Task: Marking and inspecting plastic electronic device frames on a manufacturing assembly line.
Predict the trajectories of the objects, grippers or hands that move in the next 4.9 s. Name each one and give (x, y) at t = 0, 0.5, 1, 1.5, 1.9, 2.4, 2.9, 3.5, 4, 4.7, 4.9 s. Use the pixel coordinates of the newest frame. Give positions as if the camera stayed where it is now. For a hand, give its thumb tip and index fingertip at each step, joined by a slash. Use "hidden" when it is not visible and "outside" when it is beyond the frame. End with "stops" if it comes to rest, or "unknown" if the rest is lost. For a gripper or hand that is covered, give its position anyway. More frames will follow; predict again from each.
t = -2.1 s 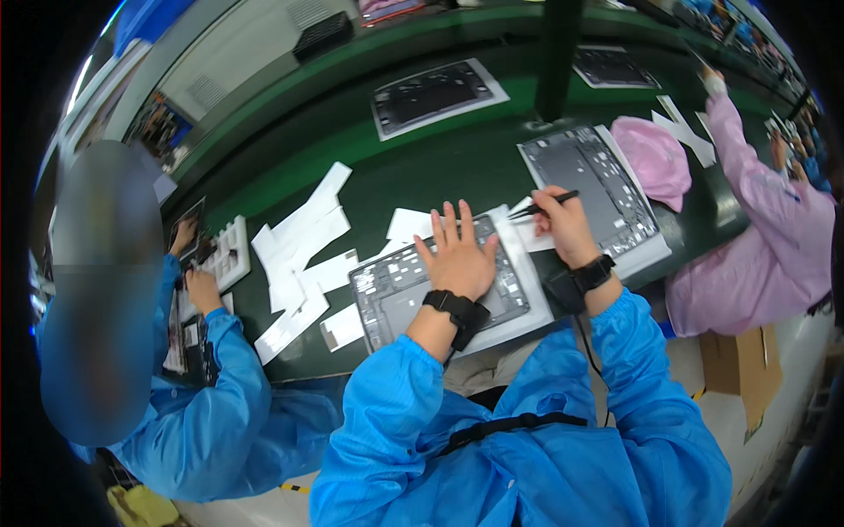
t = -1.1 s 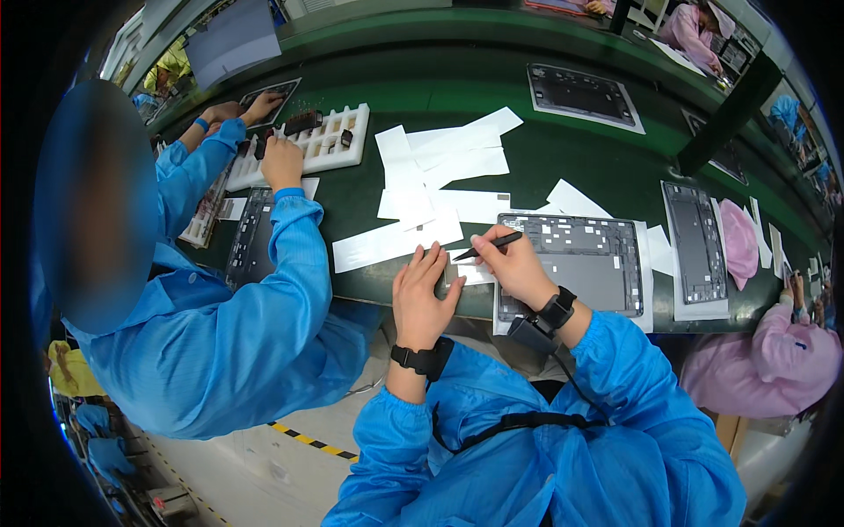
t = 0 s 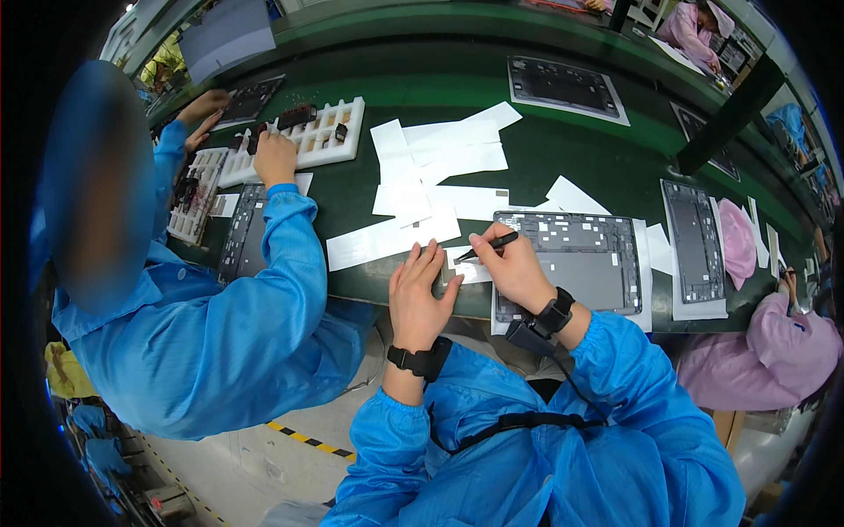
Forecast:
black tweezers: (487, 246) (505, 238) (663, 271) (652, 274) (653, 273) (655, 273) (674, 262) (628, 277) (686, 195) hidden hidden
gray tablet frame on white sheet: (567, 266) (567, 266) (567, 266) (567, 266) (567, 266) (567, 266) (567, 266) (559, 264) (583, 154) (541, 98) (534, 99)
gray tablet frame on white sheet: (563, 86) (563, 86) (563, 86) (563, 86) (563, 86) (563, 86) (563, 86) (563, 86) (563, 86) (452, 86) (440, 88)
left hand: (457, 278)/(442, 252) (458, 279)/(444, 252) (512, 268)/(509, 260) (616, 286)/(599, 288) (617, 285)/(597, 285) (618, 286)/(602, 283) (615, 281)/(600, 279) (489, 258)/(474, 264) (516, 103)/(506, 98) (437, 69)/(417, 67) (415, 80)/(392, 80)
right hand: (474, 239)/(481, 250) (492, 231)/(490, 231) (656, 263)/(653, 262) (641, 269)/(639, 270) (642, 269)/(640, 269) (650, 265)/(646, 268) (671, 251)/(666, 257) (628, 283)/(635, 286) (664, 189)/(662, 179) (601, 101)/(605, 98) (593, 99)/(597, 97)

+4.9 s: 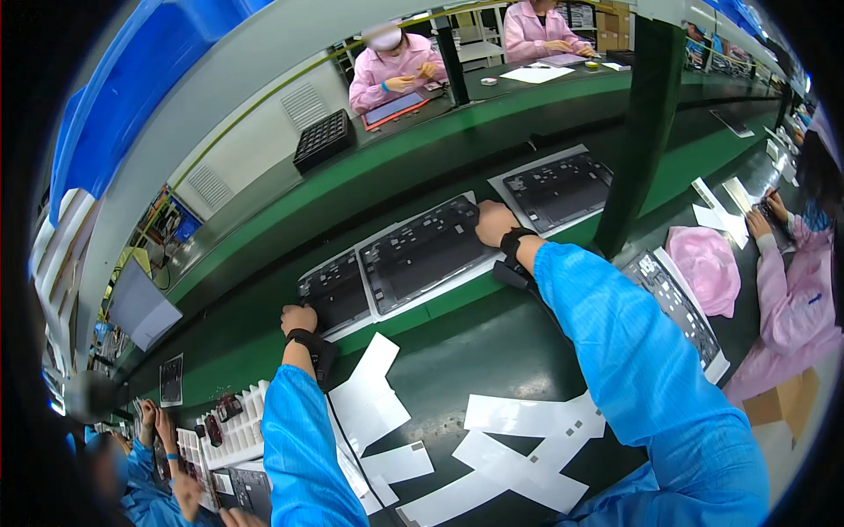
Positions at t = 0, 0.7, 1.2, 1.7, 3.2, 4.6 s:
black tweezers: hidden hidden hidden hidden (668, 366) (424, 496)
gray tablet frame on white sheet: (425, 253) (411, 258) (395, 247) (380, 238) stops
gray tablet frame on white sheet: (335, 294) (253, 300) (407, 467) (591, 473) (517, 456) (517, 456)
left hand: (308, 303)/(290, 311) (189, 292)/(185, 300) (235, 477)/(251, 457) unknown
right hand: (478, 223)/(482, 216) (464, 229)/(470, 224) (516, 323)/(484, 359) (673, 382)/(622, 377) (650, 362)/(644, 370) (405, 500)/(417, 497)

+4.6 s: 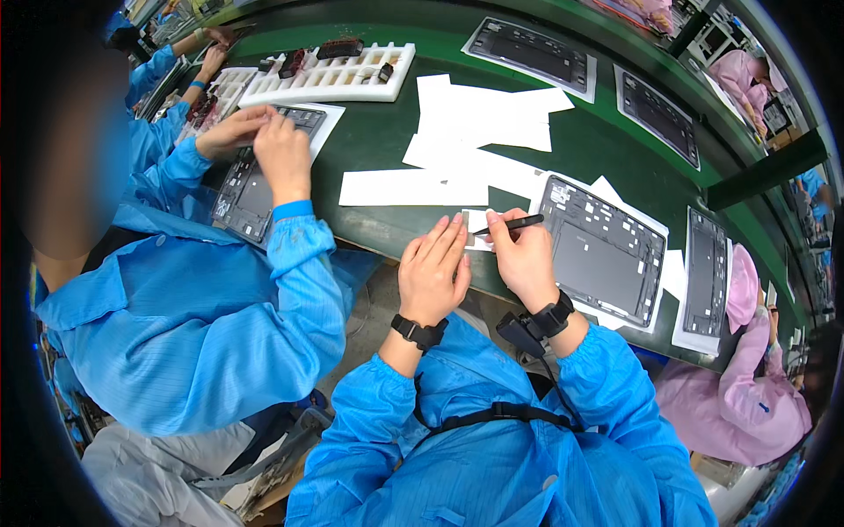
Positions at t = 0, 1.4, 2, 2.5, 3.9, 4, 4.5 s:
black tweezers: (509, 225) (564, 253) (608, 249) (498, 220) (507, 216) (519, 211) (677, 270)
left hand: (461, 256)/(465, 229) (518, 246)/(506, 255) (516, 245)/(505, 248) (473, 252)/(457, 211) (475, 253)/(457, 212) (477, 252)/(461, 211) (576, 249)/(575, 237)
right hand: (492, 215)/(492, 227) (554, 241)/(546, 246) (607, 227)/(587, 239) (485, 215)/(491, 224) (495, 208)/(491, 207) (510, 202)/(503, 200) (677, 260)/(672, 260)

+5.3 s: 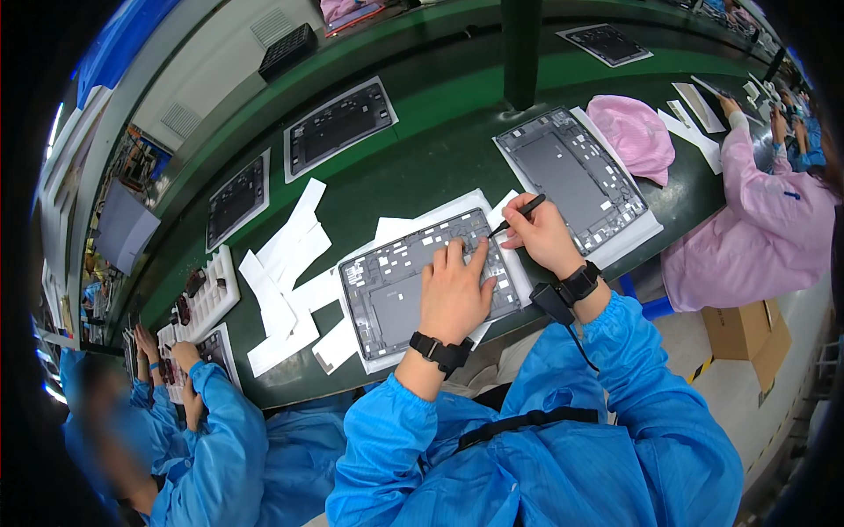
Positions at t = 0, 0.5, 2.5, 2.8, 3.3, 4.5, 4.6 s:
black tweezers: (517, 215) (534, 203) (349, 343) (348, 347) (434, 268) (537, 270) (537, 272)
left hand: (490, 280)/(482, 241) (488, 276)/(482, 241) (348, 366)/(325, 347) (346, 366)/(323, 347) (336, 373)/(319, 355) (509, 324)/(503, 293) (509, 324)/(502, 293)
right hand: (505, 212)/(506, 217) (525, 196)/(521, 201) (335, 343)/(350, 344) (336, 348)/(348, 347) (420, 262)/(421, 261) (523, 271)/(524, 269) (524, 271)/(525, 271)

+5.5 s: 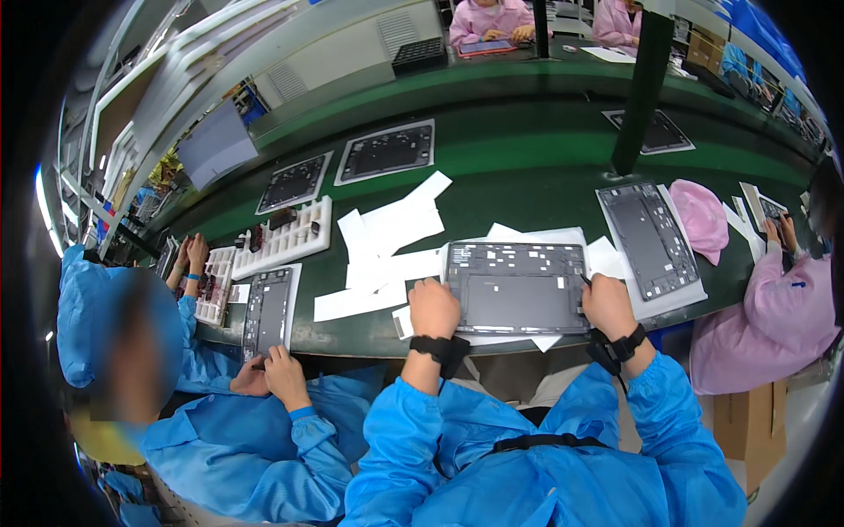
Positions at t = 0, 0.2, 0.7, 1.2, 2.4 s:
black tweezers: (585, 281) (607, 244) (590, 184) (570, 129) hidden
gray tablet frame on white sheet: (516, 287) (521, 237) (491, 138) (483, 130) hidden
gray tablet frame on white sheet: (386, 152) (386, 152) (386, 152) (381, 158) (494, 219)
left hand: (447, 285)/(438, 293) (440, 235)/(430, 243) (449, 153)/(449, 155) (328, 175)/(322, 179) (366, 198)/(368, 204)
right hand: (584, 288)/(594, 293) (602, 243)/(609, 247) (553, 142)/(555, 143) (553, 131)/(566, 140) (586, 233)/(561, 228)

